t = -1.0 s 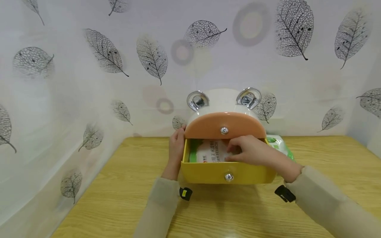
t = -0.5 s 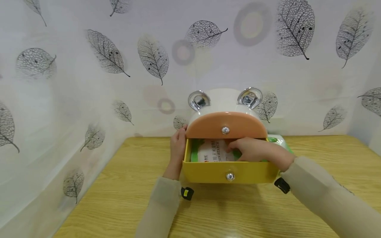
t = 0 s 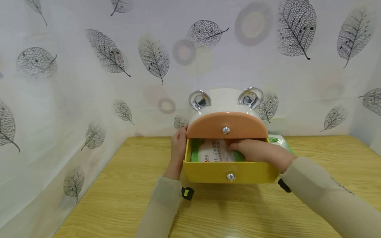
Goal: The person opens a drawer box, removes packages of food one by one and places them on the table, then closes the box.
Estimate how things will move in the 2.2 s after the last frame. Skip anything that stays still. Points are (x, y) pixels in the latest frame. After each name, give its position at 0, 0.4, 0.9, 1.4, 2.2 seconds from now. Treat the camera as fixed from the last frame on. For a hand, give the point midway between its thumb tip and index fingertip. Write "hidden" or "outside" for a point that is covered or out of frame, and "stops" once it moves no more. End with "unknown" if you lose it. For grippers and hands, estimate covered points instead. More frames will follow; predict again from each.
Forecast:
white and green corn starch bag: (217, 151) (218, 152) (217, 151) (220, 147) (228, 147)
right hand: (228, 154) (230, 164) (234, 158) (240, 144) (256, 131)

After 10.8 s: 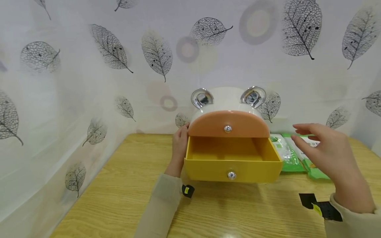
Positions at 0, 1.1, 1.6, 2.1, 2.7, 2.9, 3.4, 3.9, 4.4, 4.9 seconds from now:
yellow drawer: (230, 165) (230, 165) (230, 165) (231, 165) (230, 162) (230, 161) (229, 157) (229, 157) (229, 156) (229, 153)
right hand: (294, 133) (249, 165) (232, 177) (228, 180) (227, 178) (226, 176) (224, 171) (224, 171) (224, 169) (225, 164)

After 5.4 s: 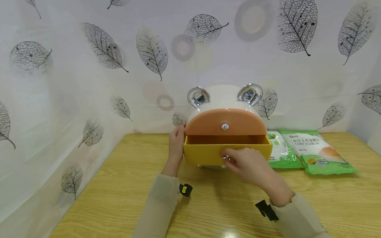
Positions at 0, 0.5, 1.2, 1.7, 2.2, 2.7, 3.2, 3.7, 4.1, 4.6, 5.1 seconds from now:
grey-green drawer: (214, 167) (214, 167) (214, 167) (214, 167) (214, 167) (214, 167) (214, 167) (214, 167) (223, 161) (223, 162) (223, 166)
right hand: (222, 160) (222, 159) (221, 156) (221, 156) (220, 154) (220, 156) (219, 164) (220, 172) (219, 172) (220, 173) (223, 179)

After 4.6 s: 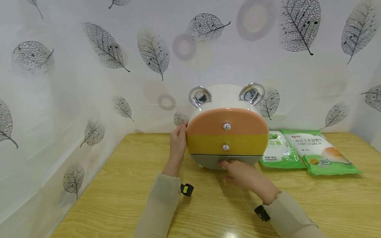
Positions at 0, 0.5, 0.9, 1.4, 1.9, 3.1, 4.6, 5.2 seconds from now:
grey-green drawer: (226, 162) (227, 166) (228, 172) (228, 176) (229, 179) (230, 184) stops
green and orange seasoning packet: hidden (227, 166) (227, 166) (227, 166) (227, 166) (227, 166) (224, 177) (224, 178)
right hand: (222, 173) (225, 179) (226, 188) (227, 197) (228, 203) (230, 219) (229, 190) (225, 183)

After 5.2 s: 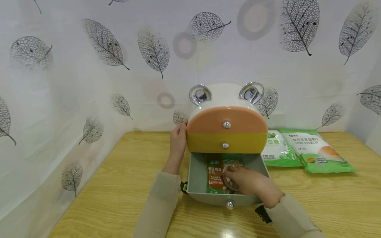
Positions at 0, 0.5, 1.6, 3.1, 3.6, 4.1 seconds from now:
green and orange seasoning packet: (224, 175) (225, 175) (218, 164) (269, 151) (304, 155) (316, 162)
right hand: (224, 181) (230, 188) (233, 171) (299, 142) (336, 146) (344, 146)

